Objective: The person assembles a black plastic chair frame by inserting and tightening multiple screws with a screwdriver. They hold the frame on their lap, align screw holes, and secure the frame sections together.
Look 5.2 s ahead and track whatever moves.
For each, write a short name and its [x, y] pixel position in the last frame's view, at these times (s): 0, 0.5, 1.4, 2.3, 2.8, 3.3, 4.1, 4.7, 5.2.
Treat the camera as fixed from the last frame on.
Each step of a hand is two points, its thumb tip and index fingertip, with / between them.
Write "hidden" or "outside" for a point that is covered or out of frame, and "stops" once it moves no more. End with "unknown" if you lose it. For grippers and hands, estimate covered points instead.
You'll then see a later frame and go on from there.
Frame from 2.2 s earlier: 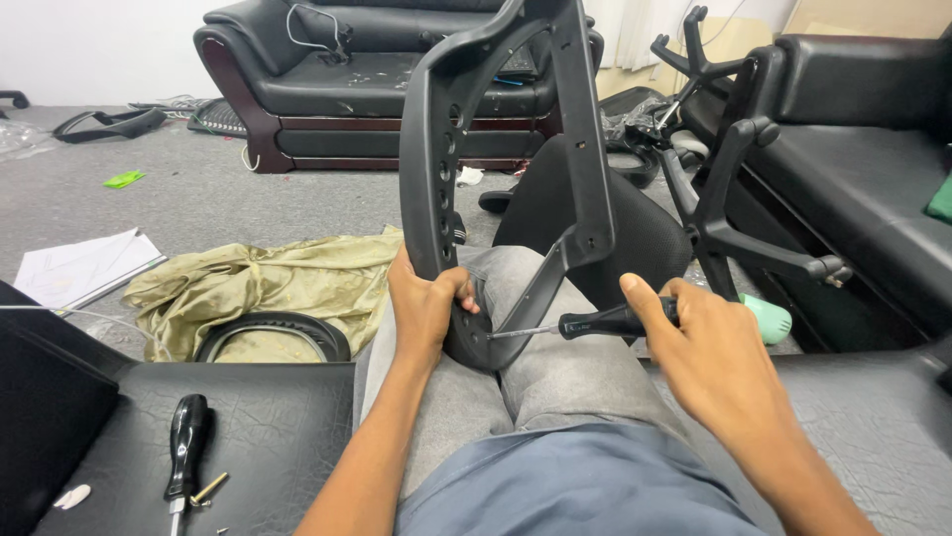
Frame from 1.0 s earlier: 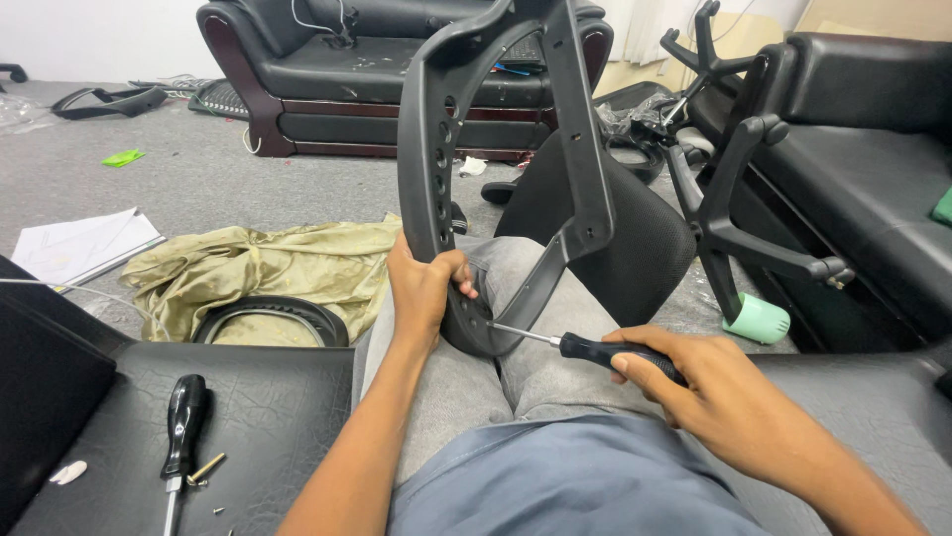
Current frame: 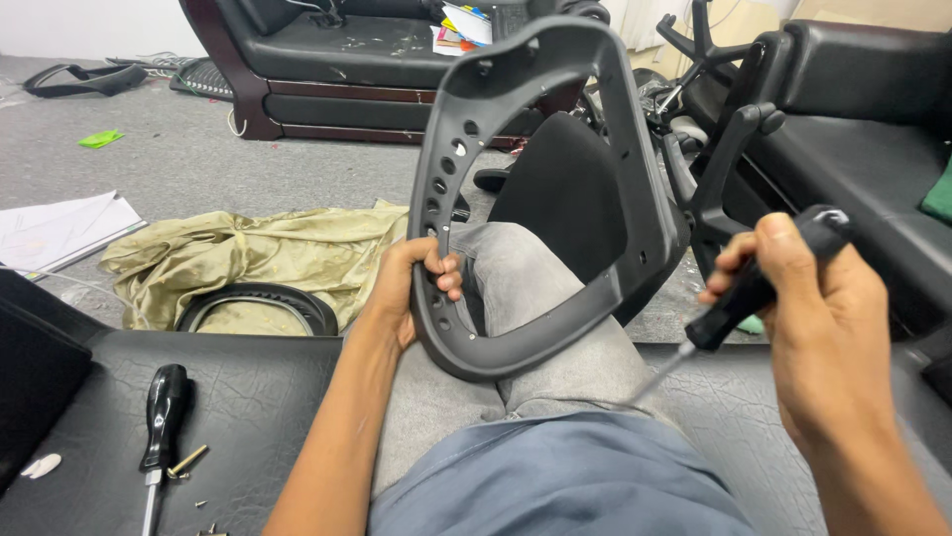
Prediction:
black plastic chair armrest frame: [434, 194] [439, 239] [416, 265] [402, 283] stops
black-handled screwdriver: [729, 316] [603, 283] [573, 333] [529, 360] [252, 439] [260, 457] [231, 505] [227, 529] [206, 439]
left hand: [437, 263]/[438, 253] [433, 251]/[435, 260] [407, 264]/[413, 272] [218, 439]/[214, 445] [212, 511]/[193, 526] [98, 448]/[103, 481] [151, 457]/[157, 467] [185, 488]/[186, 479] [244, 395]/[271, 386]
right hand: [777, 227]/[744, 249] [576, 325]/[581, 290] [536, 375]/[530, 320] [473, 388]/[464, 363] [242, 495]/[261, 444] [265, 490]/[271, 455] [238, 526]/[230, 507] outside/[238, 521] [193, 483]/[163, 449]

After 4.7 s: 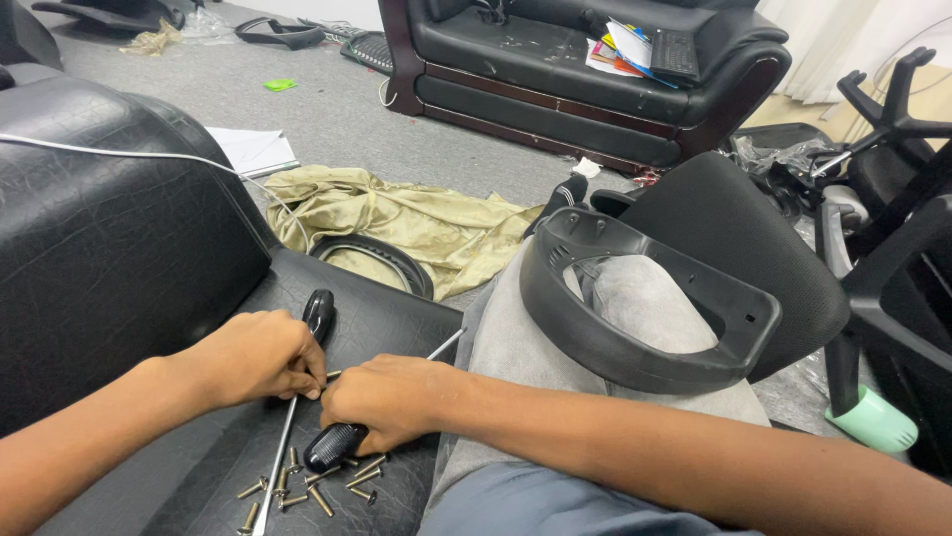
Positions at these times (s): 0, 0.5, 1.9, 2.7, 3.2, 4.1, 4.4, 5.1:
black plastic chair armrest frame: [543, 275] [543, 275] [555, 258] [581, 227] [582, 228] [597, 224] stops
black-handled screwdriver: [342, 439] [396, 353] [730, 334] [767, 357] [758, 361] [739, 344] [853, 385] [906, 333]
left hand: [317, 392]/[318, 385] [388, 328]/[407, 328] [569, 284]/[529, 325] [590, 293]/[563, 289] [590, 297]/[560, 298] [606, 302]/[582, 285] [600, 296]/[570, 292] [598, 298]/[566, 297]
right hand: [357, 457]/[351, 435] [379, 385]/[365, 350] [684, 353]/[693, 363] [707, 357]/[709, 377] [700, 371]/[705, 371] [686, 372]/[701, 369] [795, 344]/[796, 321] outside

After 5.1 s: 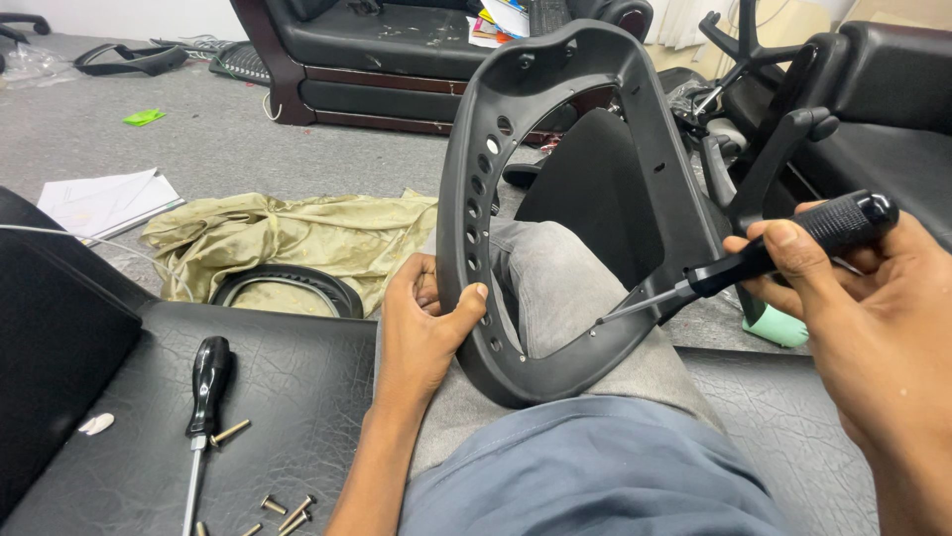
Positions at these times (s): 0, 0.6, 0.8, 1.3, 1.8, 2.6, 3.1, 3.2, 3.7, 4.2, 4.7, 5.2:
black plastic chair armrest frame: [464, 216] [463, 217] [461, 218] [459, 217] [457, 218] [454, 231] [454, 230] [453, 227] [456, 228] [456, 220] [491, 180] [488, 201]
black-handled screwdriver: [739, 266] [731, 274] [724, 264] [709, 244] [698, 240] [677, 229] [682, 241] [680, 236] [683, 229] [680, 244] [699, 347] [693, 383]
small silver screw: [592, 332] [594, 336] [591, 336] [590, 334] [586, 336] [588, 333] [590, 335] [591, 333] [593, 334] [591, 329] [552, 324] [546, 346]
left hand: [482, 289]/[453, 295] [481, 289]/[452, 296] [482, 289]/[451, 296] [483, 288]/[452, 295] [477, 290]/[446, 299] [469, 290]/[445, 305] [471, 294]/[449, 302] [471, 292]/[449, 301] [475, 292]/[448, 305] [473, 292]/[451, 299] [491, 241]/[465, 207] [504, 361]/[485, 275]
right hand: [785, 223]/[795, 220] [764, 229]/[774, 232] [756, 227]/[814, 183] [742, 179]/[750, 157] [706, 167]/[725, 166] [676, 155]/[678, 139] [693, 142]/[694, 170] [733, 119]/[697, 165] [710, 126]/[696, 165] [715, 170]/[708, 178] [765, 385]/[737, 324] [754, 425]/[736, 364]

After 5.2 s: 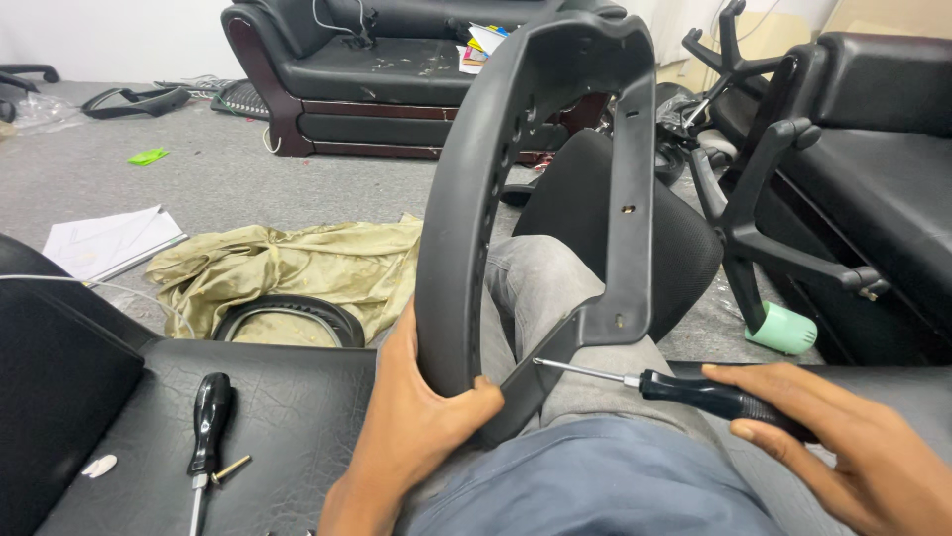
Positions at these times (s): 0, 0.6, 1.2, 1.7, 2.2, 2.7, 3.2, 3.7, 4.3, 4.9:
black plastic chair armrest frame: [464, 223] [506, 210] [515, 212] [504, 211] [501, 203] [490, 206] [486, 206] [496, 205] [498, 206] [387, 241]
black-handled screwdriver: [681, 392] [652, 384] [657, 360] [648, 359] [645, 358] [641, 362] [786, 295] [540, 315] [533, 343] [494, 373]
small silver screw: [535, 360] [524, 347] hidden hidden [518, 344] [516, 348] hidden hidden hidden hidden
left hand: [487, 380]/[466, 295] [518, 386]/[507, 306] [521, 389]/[508, 297] [520, 380]/[507, 290] [518, 376]/[508, 291] [510, 377]/[498, 297] [512, 377]/[497, 291] [515, 381]/[503, 311] [513, 379]/[501, 304] [398, 329]/[388, 291]
right hand: [743, 431]/[723, 370] [708, 371]/[702, 400] [727, 338]/[713, 352] [723, 342]/[702, 349] [717, 355]/[700, 341] [708, 343]/[691, 357] [770, 185]/[776, 169] [526, 359]/[505, 323] [515, 384]/[493, 352] [464, 437]/[447, 380]

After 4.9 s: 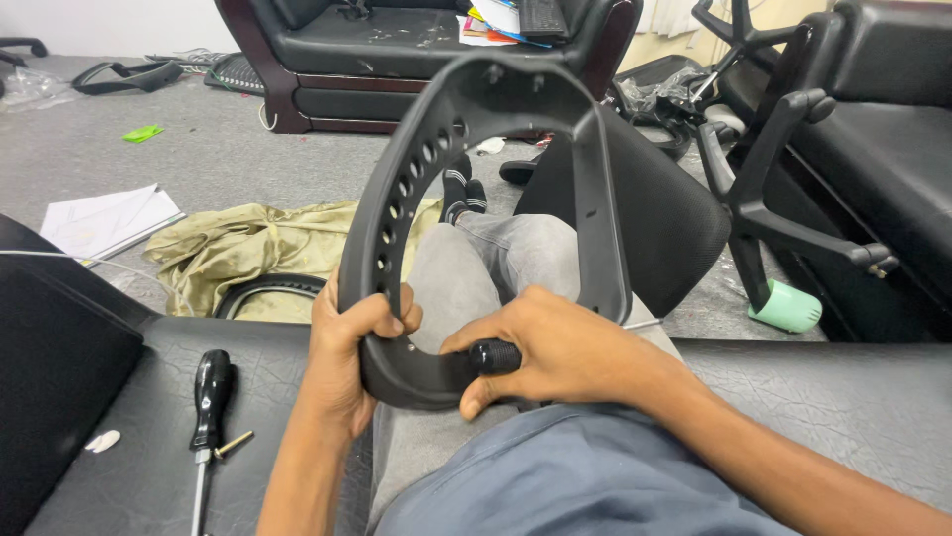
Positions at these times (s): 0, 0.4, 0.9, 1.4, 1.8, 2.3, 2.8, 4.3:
black plastic chair armrest frame: [390, 223] [377, 286] [359, 299] [359, 299] [359, 299] [359, 299] [359, 299] [366, 294]
black-handled screwdriver: [498, 357] [500, 369] [543, 322] [565, 313] [560, 320] [568, 326] [632, 314] [654, 305]
small silver screw: hidden hidden [442, 305] [504, 322] hidden hidden hidden [587, 301]
left hand: [401, 314]/[391, 275] [361, 333]/[363, 361] [362, 223]/[418, 256] [454, 250]/[489, 271] [520, 276]/[505, 284] [563, 294]/[511, 284] [533, 284]/[549, 298] [547, 312]/[543, 309]
right hand: [468, 422]/[450, 365] [468, 416]/[449, 364] [488, 341]/[488, 319] [513, 333]/[514, 313] [508, 345]/[516, 339] [525, 345]/[537, 349] [579, 326]/[574, 329] [599, 312]/[591, 311]

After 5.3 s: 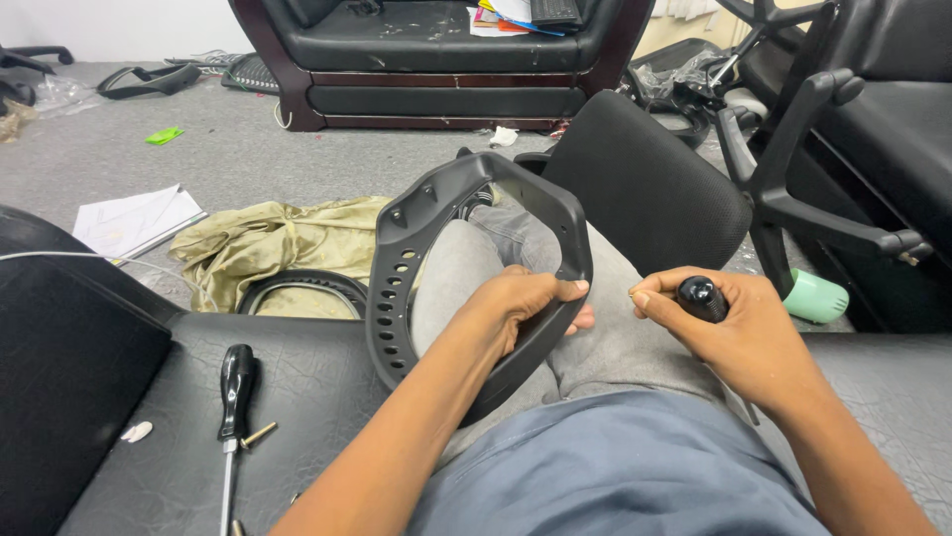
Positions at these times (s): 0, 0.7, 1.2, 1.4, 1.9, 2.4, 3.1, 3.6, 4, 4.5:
black plastic chair armrest frame: [390, 290] [387, 285] [375, 287] [392, 292] [383, 279] [435, 218] [469, 233] [470, 232] [464, 234] [462, 235]
black-handled screwdriver: [702, 298] [675, 299] [583, 313] [591, 313] [617, 296] [658, 282] [637, 264] [638, 257] [634, 252] [627, 241]
small silver screw: [632, 290] [609, 294] hidden hidden hidden hidden hidden hidden hidden hidden
left hand: [581, 286]/[576, 302] [575, 294]/[561, 295] [542, 264]/[544, 254] [383, 239]/[343, 217] [384, 287]/[387, 286] [444, 179]/[409, 118] [498, 169]/[451, 73] [500, 168]/[454, 67] [497, 168]/[452, 70] [494, 170]/[450, 76]
right hand: [640, 299]/[636, 303] [620, 302]/[615, 300] [553, 338]/[545, 339] [556, 341]/[553, 346] [573, 312]/[570, 317] [616, 286]/[615, 269] [602, 300]/[594, 286] [605, 292]/[593, 279] [606, 280]/[589, 273] [597, 275]/[586, 271]

